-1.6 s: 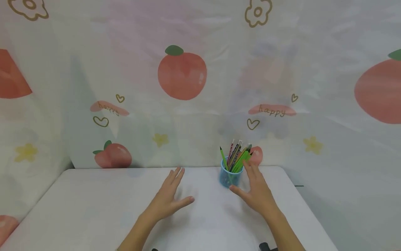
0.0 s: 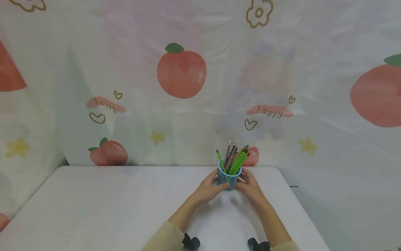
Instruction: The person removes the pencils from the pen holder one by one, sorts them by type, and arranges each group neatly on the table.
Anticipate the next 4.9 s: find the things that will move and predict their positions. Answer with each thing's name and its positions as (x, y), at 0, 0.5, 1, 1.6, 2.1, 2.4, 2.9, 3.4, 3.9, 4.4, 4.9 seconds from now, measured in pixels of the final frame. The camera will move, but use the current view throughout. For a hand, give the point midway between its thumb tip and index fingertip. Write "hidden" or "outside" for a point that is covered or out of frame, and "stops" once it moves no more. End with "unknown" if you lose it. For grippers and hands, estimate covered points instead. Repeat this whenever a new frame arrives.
blue pen holder: (229, 176) (222, 183) (212, 190) (204, 198) (195, 204) (192, 207) (189, 210) (188, 212) (187, 207) stops
green pencil: (222, 166) (215, 172) (205, 180) (196, 190) (187, 198) (185, 204) (181, 206) (179, 207) (179, 201) (181, 202) (183, 193)
green pencil: hidden hidden hidden (211, 180) (201, 185) (196, 187) (194, 191) (192, 190) (191, 184) stops
green pencil: hidden hidden hidden (208, 179) (197, 184) (191, 186) (188, 190) (188, 189) (187, 184) stops
left hand: (231, 173) (223, 181) (213, 191) (203, 199) (193, 199) stops
right hand: (243, 175) (237, 180) (227, 185) (218, 191) (209, 196) (204, 198) (202, 201) (204, 195) (193, 194) (182, 203) (189, 191)

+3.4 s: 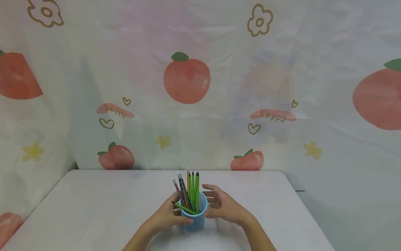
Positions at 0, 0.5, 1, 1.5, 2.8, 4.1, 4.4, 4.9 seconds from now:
green pencil: (185, 209) (184, 203) (186, 204) (189, 195) (220, 182) (216, 207) stops
right hand: (209, 197) (198, 196) (187, 205) (194, 193) (230, 169) (220, 192) (219, 194) (219, 189)

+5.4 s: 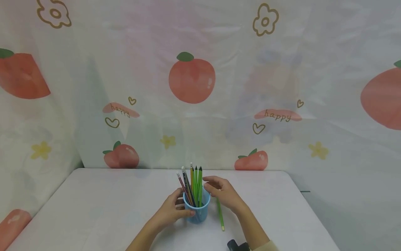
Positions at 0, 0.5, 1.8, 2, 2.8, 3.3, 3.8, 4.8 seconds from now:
green pencil: (200, 187) (200, 187) (212, 182) (215, 179) (227, 178) (230, 185) (230, 196) (227, 208)
right hand: (211, 182) (208, 183) (218, 177) (221, 175) (233, 171) (235, 174) (234, 184) (231, 196)

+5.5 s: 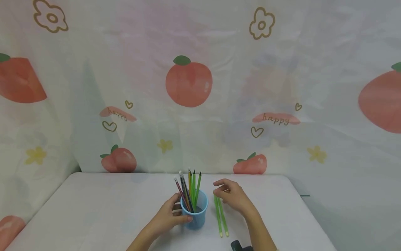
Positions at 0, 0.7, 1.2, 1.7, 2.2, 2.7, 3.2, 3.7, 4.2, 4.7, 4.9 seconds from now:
green pencil: (198, 190) (197, 191) (200, 194) (203, 193) (205, 192) (207, 190) (211, 187) (215, 186) (221, 183) (227, 185) (228, 186)
right hand: (220, 188) (207, 187) (208, 188) (210, 185) (213, 183) (216, 180) (220, 178) (225, 176) (232, 173) (234, 175) (235, 176)

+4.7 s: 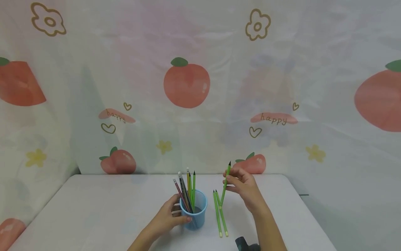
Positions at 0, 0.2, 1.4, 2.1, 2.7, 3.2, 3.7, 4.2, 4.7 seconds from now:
green pencil: (226, 185) (226, 186) (226, 200) (227, 208) (228, 213) (223, 217) stops
right hand: (233, 175) (233, 176) (231, 185) (231, 192) (232, 197) (231, 196) (225, 191) (210, 186) (203, 188)

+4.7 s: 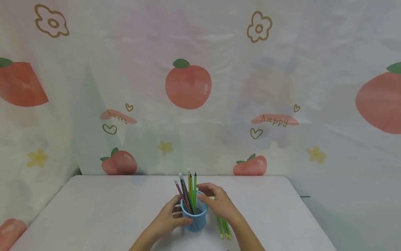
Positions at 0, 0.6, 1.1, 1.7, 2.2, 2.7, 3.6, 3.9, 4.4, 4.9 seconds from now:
green pencil: (195, 192) (194, 192) (197, 195) (200, 194) (204, 192) (210, 187) (217, 181) (219, 180) (224, 181) (226, 182)
right hand: (204, 189) (202, 191) (204, 193) (207, 190) (211, 187) (216, 183) (225, 178) (227, 177) (230, 176) (232, 178)

